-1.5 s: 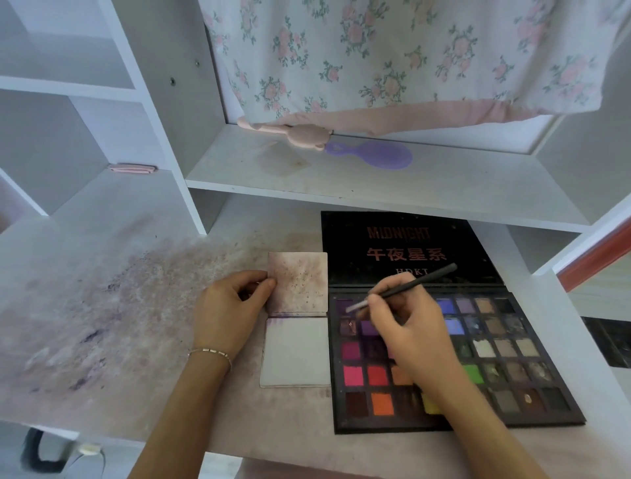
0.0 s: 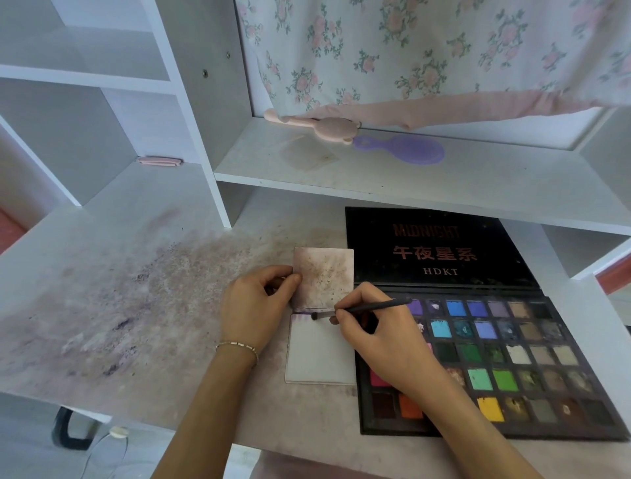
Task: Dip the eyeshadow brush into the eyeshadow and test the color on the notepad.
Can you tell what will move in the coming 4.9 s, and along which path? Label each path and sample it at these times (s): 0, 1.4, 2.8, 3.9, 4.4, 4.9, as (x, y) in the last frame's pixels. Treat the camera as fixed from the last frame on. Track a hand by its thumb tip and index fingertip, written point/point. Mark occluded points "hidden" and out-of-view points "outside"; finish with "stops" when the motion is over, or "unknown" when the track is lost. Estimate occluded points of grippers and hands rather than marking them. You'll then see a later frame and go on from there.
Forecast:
black eyeshadow brush: (362, 308) (401, 290) (518, 326) (375, 308) (370, 310) (369, 312)
right hand: (333, 312)/(334, 316) (367, 286)/(355, 279) (475, 314)/(479, 317) (346, 306)/(346, 310) (341, 309)/(341, 314) (342, 312)/(341, 316)

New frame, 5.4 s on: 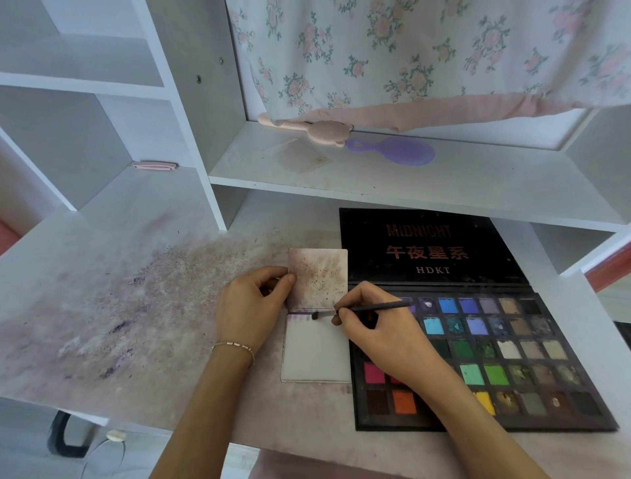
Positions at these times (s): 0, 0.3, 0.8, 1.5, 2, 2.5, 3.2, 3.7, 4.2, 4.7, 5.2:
black eyeshadow brush: (362, 309) (362, 309) (361, 311) (492, 305) (541, 301) (534, 303) (449, 303) (373, 302) (366, 305) stops
right hand: (335, 308)/(334, 313) (336, 310)/(335, 313) (335, 312)/(334, 315) (448, 296)/(444, 286) (498, 296)/(494, 296) (494, 301)/(489, 299) (411, 303)/(410, 308) (344, 305)/(342, 307) (340, 308)/(338, 312) stops

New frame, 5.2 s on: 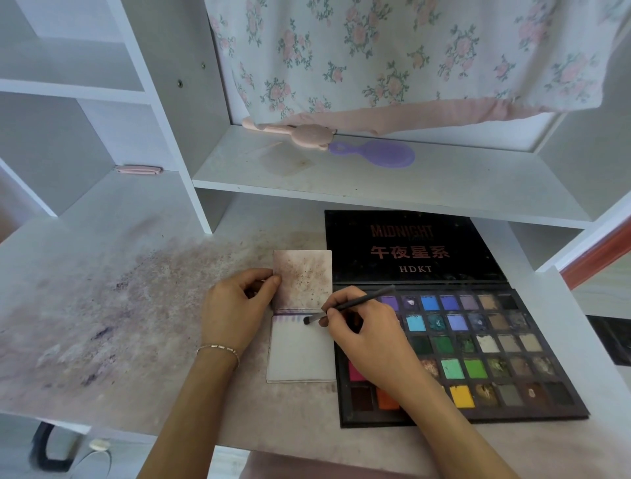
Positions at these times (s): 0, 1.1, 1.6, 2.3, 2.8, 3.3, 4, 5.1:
black eyeshadow brush: (349, 304) (420, 292) (551, 295) (533, 298) (537, 301) (386, 299) (358, 304) (358, 306)
right hand: (325, 308)/(322, 313) (389, 289)/(378, 286) (513, 288)/(507, 284) (495, 294)/(493, 295) (497, 296)/(496, 296) (357, 300)/(357, 302) (334, 305)/(333, 310) (334, 309)/(334, 313)

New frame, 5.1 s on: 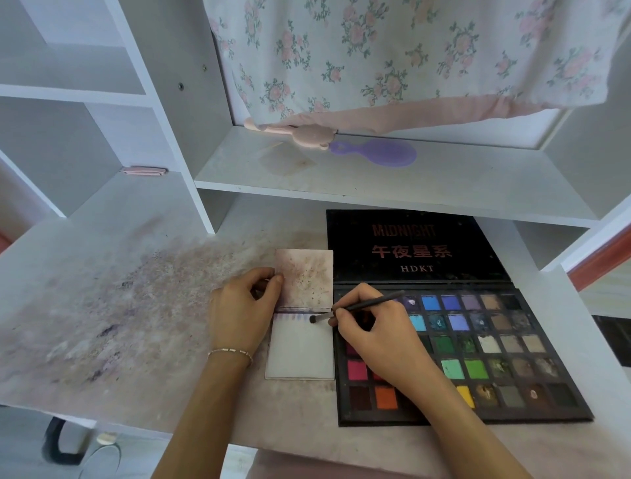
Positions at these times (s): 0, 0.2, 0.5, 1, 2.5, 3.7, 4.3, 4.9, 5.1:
black eyeshadow brush: (357, 306) (357, 305) (360, 302) (412, 291) (546, 294) (368, 301) stops
right hand: (334, 309)/(333, 312) (334, 307)/(333, 311) (336, 303)/(334, 304) (384, 287)/(370, 282) (517, 289)/(508, 300) (343, 303)/(338, 306) stops

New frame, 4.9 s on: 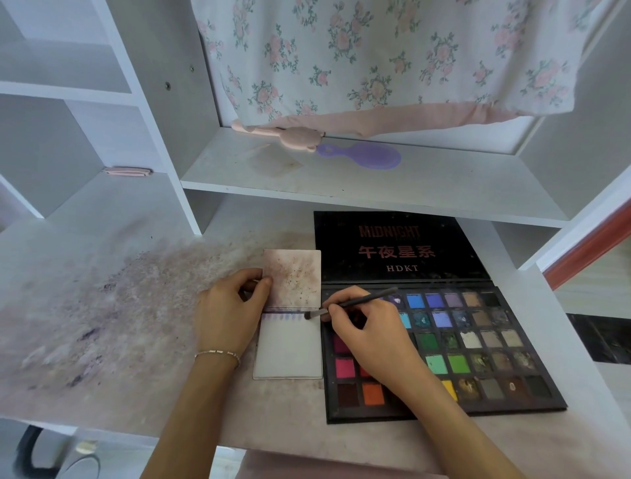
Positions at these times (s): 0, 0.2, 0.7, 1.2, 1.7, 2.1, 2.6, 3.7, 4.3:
black eyeshadow brush: (351, 302) (351, 301) (364, 295) (473, 287) (561, 299) (553, 298) (495, 291) (359, 305) (359, 305)
right hand: (327, 304)/(322, 308) (327, 302)/(321, 306) (338, 295)/(329, 294) (438, 280)/(432, 276) (532, 288)/(519, 296) (523, 290)/(512, 296) (460, 285)/(456, 287) (336, 304)/(335, 311) (336, 304)/(335, 311)

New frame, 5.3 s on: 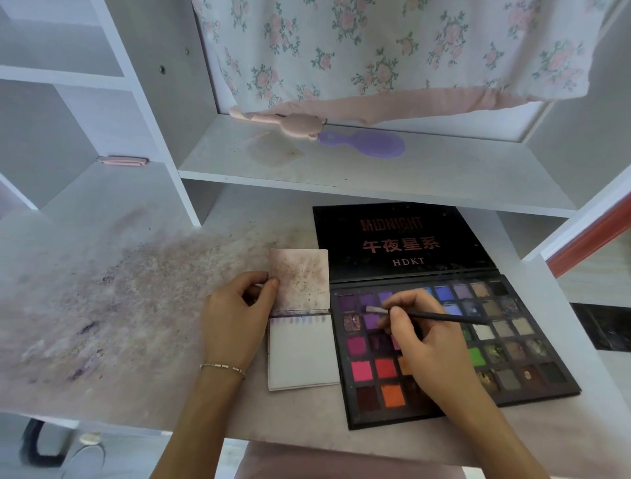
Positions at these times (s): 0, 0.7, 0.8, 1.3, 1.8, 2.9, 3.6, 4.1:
black eyeshadow brush: (422, 315) (407, 308) (404, 310) (413, 310) (340, 321) (323, 328) (323, 324) (379, 303)
left hand: (272, 279)/(275, 280) (274, 281)/(276, 281) (274, 280)/(275, 280) (275, 281)/(277, 281) (279, 285)/(284, 291) stops
right hand: (387, 308)/(380, 312) (374, 309)/(372, 320) (371, 311)/(369, 322) (379, 308)/(376, 318) (309, 322)/(305, 322) (297, 332)/(295, 339) (297, 328)/(293, 335) (346, 302)/(336, 297)

